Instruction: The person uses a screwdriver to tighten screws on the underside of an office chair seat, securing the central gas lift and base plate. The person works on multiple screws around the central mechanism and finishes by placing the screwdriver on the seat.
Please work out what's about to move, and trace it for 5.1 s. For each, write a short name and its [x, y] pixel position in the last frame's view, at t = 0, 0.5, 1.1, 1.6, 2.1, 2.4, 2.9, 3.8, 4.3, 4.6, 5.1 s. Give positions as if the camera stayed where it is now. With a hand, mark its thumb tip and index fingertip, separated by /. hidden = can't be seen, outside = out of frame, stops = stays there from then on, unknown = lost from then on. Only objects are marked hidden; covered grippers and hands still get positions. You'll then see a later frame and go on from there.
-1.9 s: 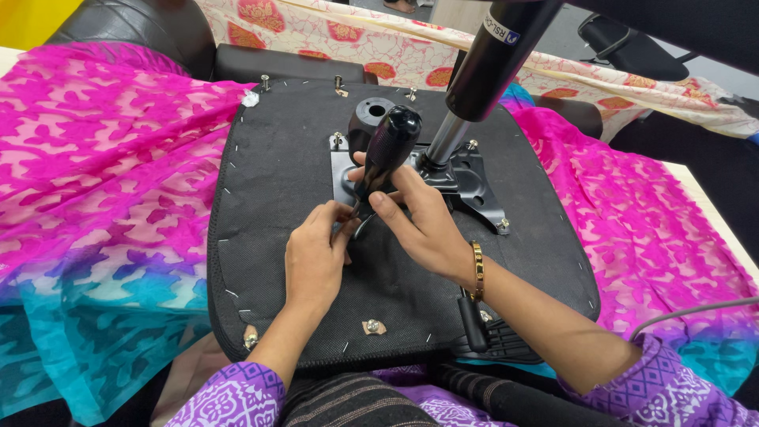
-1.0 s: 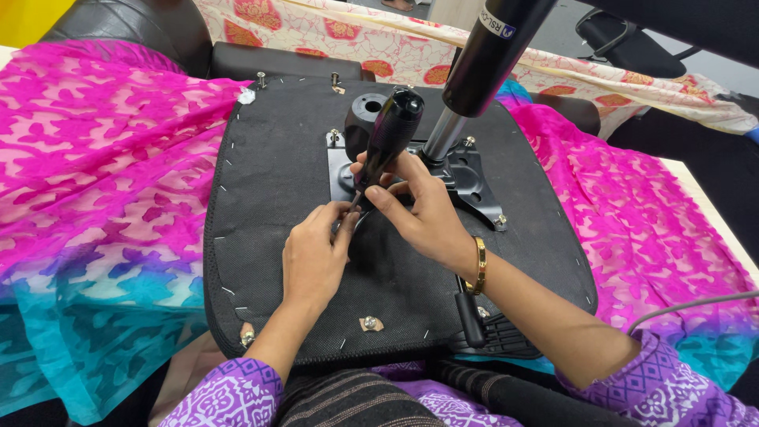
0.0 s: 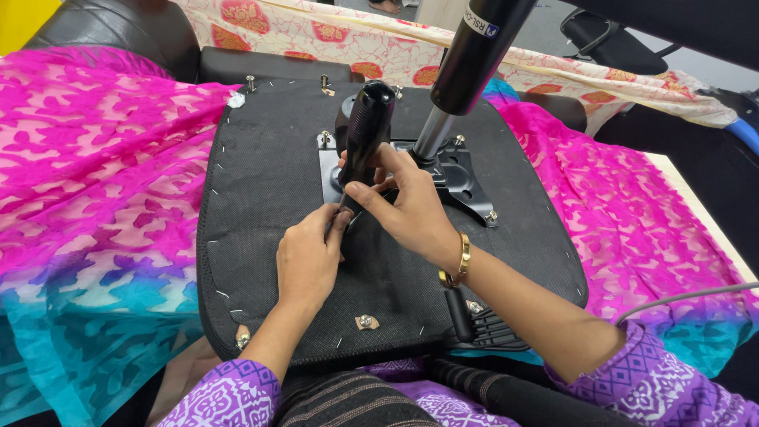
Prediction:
black-handled screwdriver: [361, 152] [385, 154] [366, 140] [349, 145] [341, 140] [355, 145] [343, 143] [362, 142] [346, 147] [358, 147] [357, 141]
right hand: [348, 190]/[350, 152] [360, 187]/[365, 139] [347, 162]/[390, 69] [347, 134]/[352, 66] [317, 135]/[332, 67] [329, 128]/[357, 66] [345, 137]/[352, 76] [381, 121]/[370, 69] [332, 121]/[329, 71] [336, 117]/[349, 79] [356, 105]/[351, 58]

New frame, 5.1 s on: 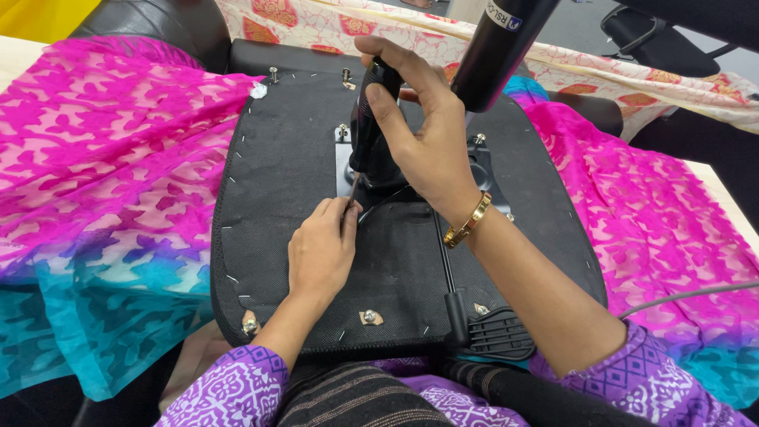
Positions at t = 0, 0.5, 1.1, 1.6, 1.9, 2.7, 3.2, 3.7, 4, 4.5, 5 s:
right hand: [369, 94]/[366, 45] [355, 84]/[360, 46] [371, 100]/[368, 45] [358, 97]/[362, 52] [364, 101]/[371, 64] [345, 95]/[342, 49] [363, 110]/[363, 53] [346, 110]/[349, 59] [343, 108]/[351, 63] [345, 104]/[354, 53] [367, 100]/[364, 57]

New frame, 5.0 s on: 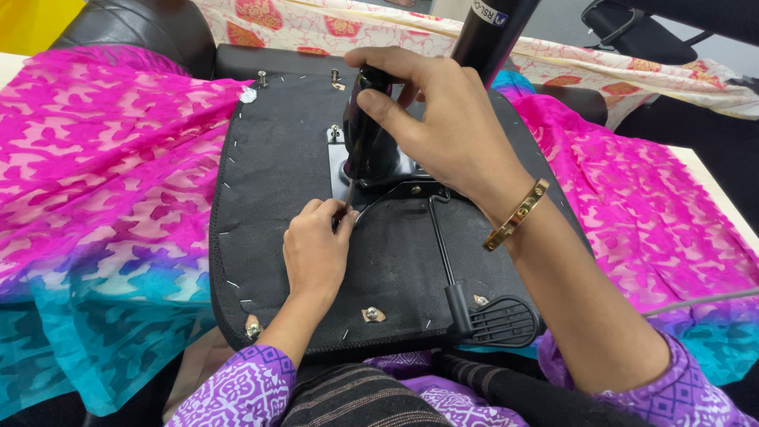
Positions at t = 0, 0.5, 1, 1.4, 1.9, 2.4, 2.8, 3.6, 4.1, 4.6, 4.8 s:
black-handled screwdriver: [362, 134] [367, 131] [368, 135] [356, 139] [341, 139] [425, 154] [592, 177] [485, 230] [483, 235] stops
left hand: [354, 213]/[345, 214] [352, 215]/[346, 209] [351, 215]/[345, 210] [350, 216]/[342, 213] [351, 213]/[342, 216] [355, 218]/[348, 214] [353, 221]/[353, 204] [392, 258]/[373, 224] [388, 304]/[384, 277] [391, 287]/[391, 269] [409, 267]/[412, 250]
right hand: [360, 102]/[355, 58] [365, 98]/[371, 64] [351, 99]/[365, 69] [350, 114]/[341, 68] [316, 125]/[323, 70] [422, 139]/[456, 105] [640, 158]/[672, 156] [526, 241]/[540, 232] [517, 251]/[528, 232] [510, 255]/[526, 235] [511, 256]/[525, 235]

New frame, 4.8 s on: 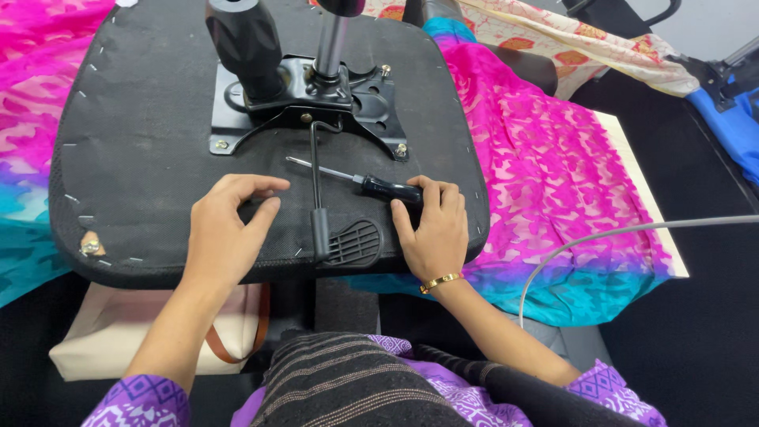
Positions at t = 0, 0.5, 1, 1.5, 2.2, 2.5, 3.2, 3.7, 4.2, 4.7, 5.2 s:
black-handled screwdriver: [368, 185] [367, 186] [380, 182] [378, 183] [377, 185] [377, 185] [378, 185] [380, 185] [381, 188] [401, 184] [468, 161]
left hand: [274, 203]/[280, 186] [332, 227]/[328, 199] [353, 218]/[354, 193] [334, 230]/[356, 219] [354, 221]/[343, 219] [355, 224]/[346, 215] [350, 228]/[340, 208] [274, 227]/[253, 176] [265, 166]/[254, 147] [377, 171]/[380, 143] [382, 175]/[383, 124]
right hand: [395, 203]/[413, 184] [395, 204]/[413, 186] [403, 205]/[425, 191] [403, 205]/[425, 192] [403, 206]/[423, 189] [403, 206]/[423, 190] [403, 206]/[423, 189] [406, 205]/[424, 189] [408, 209]/[426, 192] [419, 204]/[439, 194] [481, 187]/[507, 185]

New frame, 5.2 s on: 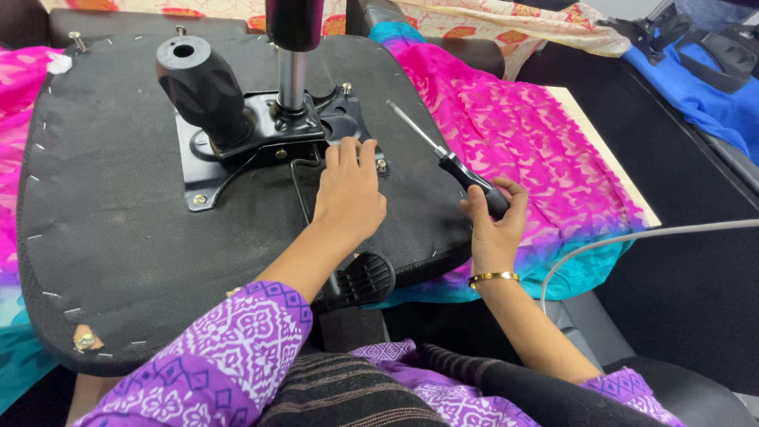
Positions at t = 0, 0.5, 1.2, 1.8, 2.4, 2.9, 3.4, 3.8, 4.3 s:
black-handled screwdriver: [454, 166] [471, 152] [440, 117] [435, 117] [429, 116] [418, 100] [427, 104] [423, 99] [406, 94]
left hand: [375, 196]/[367, 146] [373, 179]/[367, 165] [370, 185]/[371, 167] [371, 186]/[372, 164] [369, 184]/[373, 166] [370, 188]/[370, 171] [370, 185]/[371, 172] [375, 184]/[373, 172] [382, 171]/[371, 171]
right hand: [473, 189]/[495, 182] [492, 138]/[545, 116] [437, 102]/[489, 64] [434, 100]/[484, 60] [425, 100]/[474, 57] [417, 85]/[458, 42] [426, 88]/[471, 57] [421, 82]/[463, 47] [406, 78]/[446, 31]

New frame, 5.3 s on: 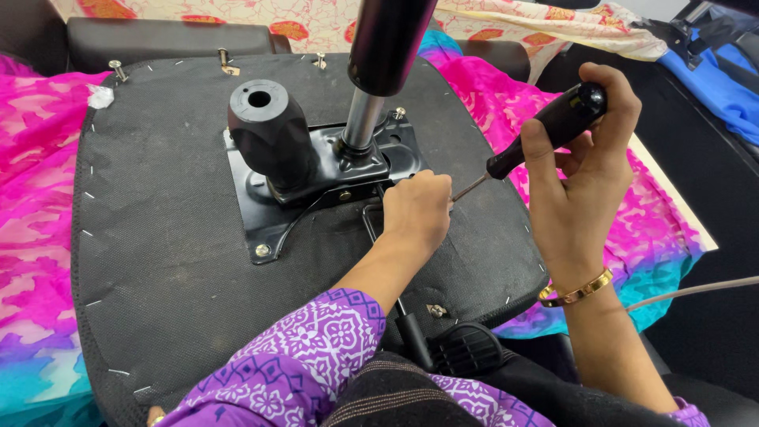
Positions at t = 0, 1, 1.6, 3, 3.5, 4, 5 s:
black-handled screwdriver: [525, 147] [526, 144] [518, 128] [519, 136] [517, 137] [524, 141] [497, 166]
left hand: [449, 201]/[443, 198] [449, 198]/[440, 198] [453, 203]/[443, 200] [461, 196]/[445, 189] stops
right hand: [529, 123]/[587, 84] [526, 124]/[591, 85] [508, 97]/[575, 64] [568, 102]/[586, 70] [572, 112]/[582, 90] [581, 121]/[579, 97] [504, 144]/[516, 115]

